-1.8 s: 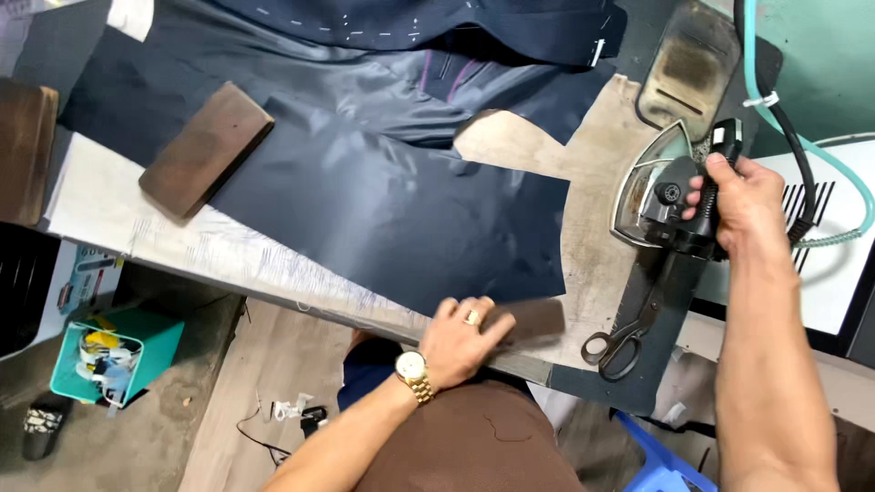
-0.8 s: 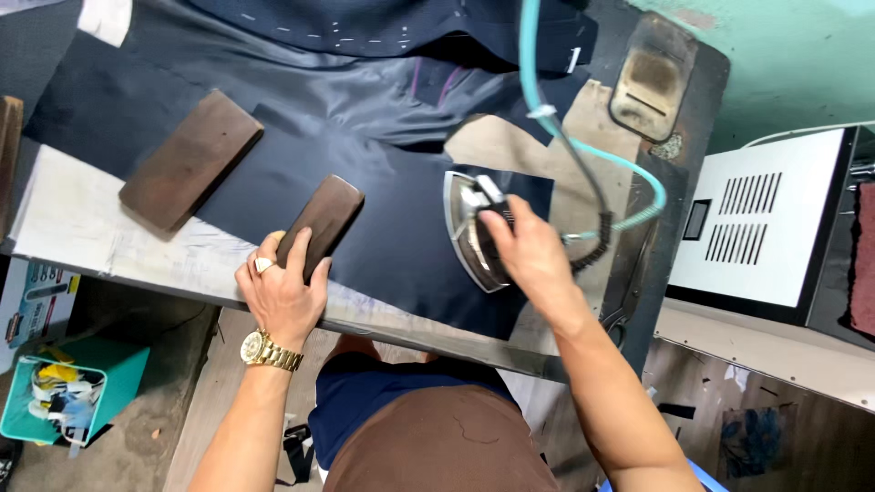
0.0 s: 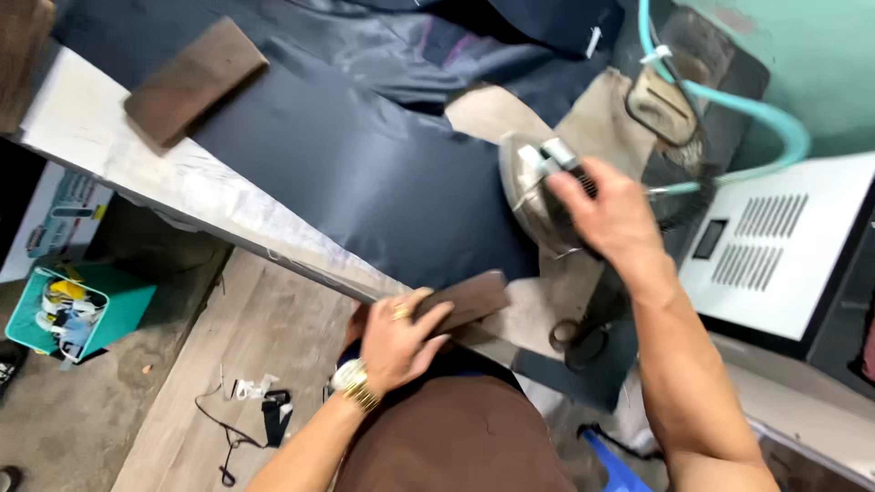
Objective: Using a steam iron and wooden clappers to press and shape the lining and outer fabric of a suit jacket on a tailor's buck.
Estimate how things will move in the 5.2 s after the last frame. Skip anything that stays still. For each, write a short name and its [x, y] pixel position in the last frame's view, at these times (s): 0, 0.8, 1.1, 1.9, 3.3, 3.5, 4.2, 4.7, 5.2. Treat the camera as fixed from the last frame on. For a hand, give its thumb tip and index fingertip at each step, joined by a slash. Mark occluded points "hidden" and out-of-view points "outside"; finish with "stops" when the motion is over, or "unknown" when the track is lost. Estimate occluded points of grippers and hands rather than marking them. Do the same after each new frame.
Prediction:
steam iron: [547, 194] [479, 285] [533, 296] [668, 158] stops
narrow wooden clapper: [462, 301] [314, 218] [431, 215] [499, 274] [581, 253] [581, 253] [581, 253] [584, 233] [397, 195]
wide wooden clapper: [195, 83] [195, 83] [195, 83] [195, 83] [195, 83] [195, 83] [195, 83] [154, 157] [170, 131]
navy suit jacket with lining: [362, 89] [362, 89] [362, 89] [362, 89] [374, 72] [372, 67] stops
left hand: [444, 336]/[451, 305] [322, 251]/[299, 229] [425, 253]/[419, 223] [495, 301]/[505, 269] [308, 70]/[303, 24] [307, 55]/[309, 9] [411, 124]/[432, 93] [157, 175]/[148, 106] [184, 182]/[137, 125]
right hand: [552, 171]/[571, 174] [474, 351]/[506, 308] [539, 338]/[570, 308] [517, 311]/[520, 242] [385, 230]/[411, 215] [387, 228]/[410, 218] [439, 202]/[462, 192] [559, 250]/[586, 248] [390, 226]/[407, 204]

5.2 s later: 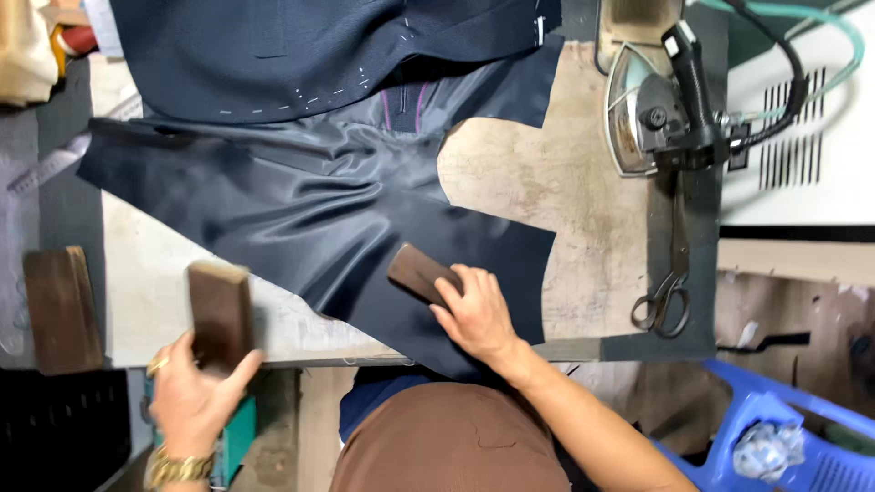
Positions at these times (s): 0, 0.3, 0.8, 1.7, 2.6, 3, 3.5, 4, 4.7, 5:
steam iron: [662, 115] [662, 115] [662, 115] [580, 195] [484, 218] [605, 192] [620, 208] [500, 257] [663, 58] [659, 44]
narrow wooden clapper: [429, 279] [385, 275] [360, 299] stops
wide wooden clapper: [220, 317] [366, 274] [455, 215] [455, 332] [416, 245] [476, 231] [468, 260] [436, 283] [603, 201] [617, 195]
left hand: [255, 360]/[196, 333] [379, 311]/[318, 282] [453, 237]/[393, 230] [479, 363]/[432, 322] [447, 254]/[400, 239] [487, 246]/[447, 231] [486, 278]/[443, 259] [463, 295]/[417, 287] [627, 241]/[581, 202] [624, 239]/[609, 207]
right hand: [435, 306]/[442, 282] [385, 325]/[392, 285] [644, 149]/[667, 125] [585, 145]/[590, 165] [460, 206]/[497, 204] [599, 172]/[626, 179] [609, 197]/[634, 217] [488, 262]/[502, 239] outside/[687, 34] [675, 69]/[683, 26]

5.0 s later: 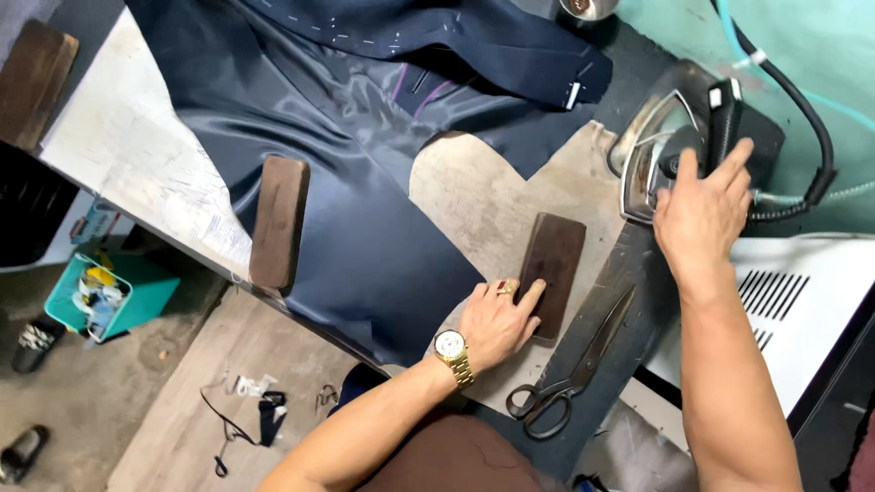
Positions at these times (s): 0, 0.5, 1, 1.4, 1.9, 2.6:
tailor's scissors: [574, 372] [568, 371] [572, 382] [525, 365] [526, 342] [500, 306]
left hand: [538, 318]/[540, 281] [500, 327]/[521, 298] [453, 298]/[462, 272] [418, 310]/[407, 282] [442, 285]/[448, 281] [445, 284]/[449, 278]
right hand: [666, 193]/[691, 157] [523, 401]/[549, 395] [557, 455]/[554, 436] [552, 412]/[535, 408] [559, 385]/[541, 376] [511, 350]/[515, 349]

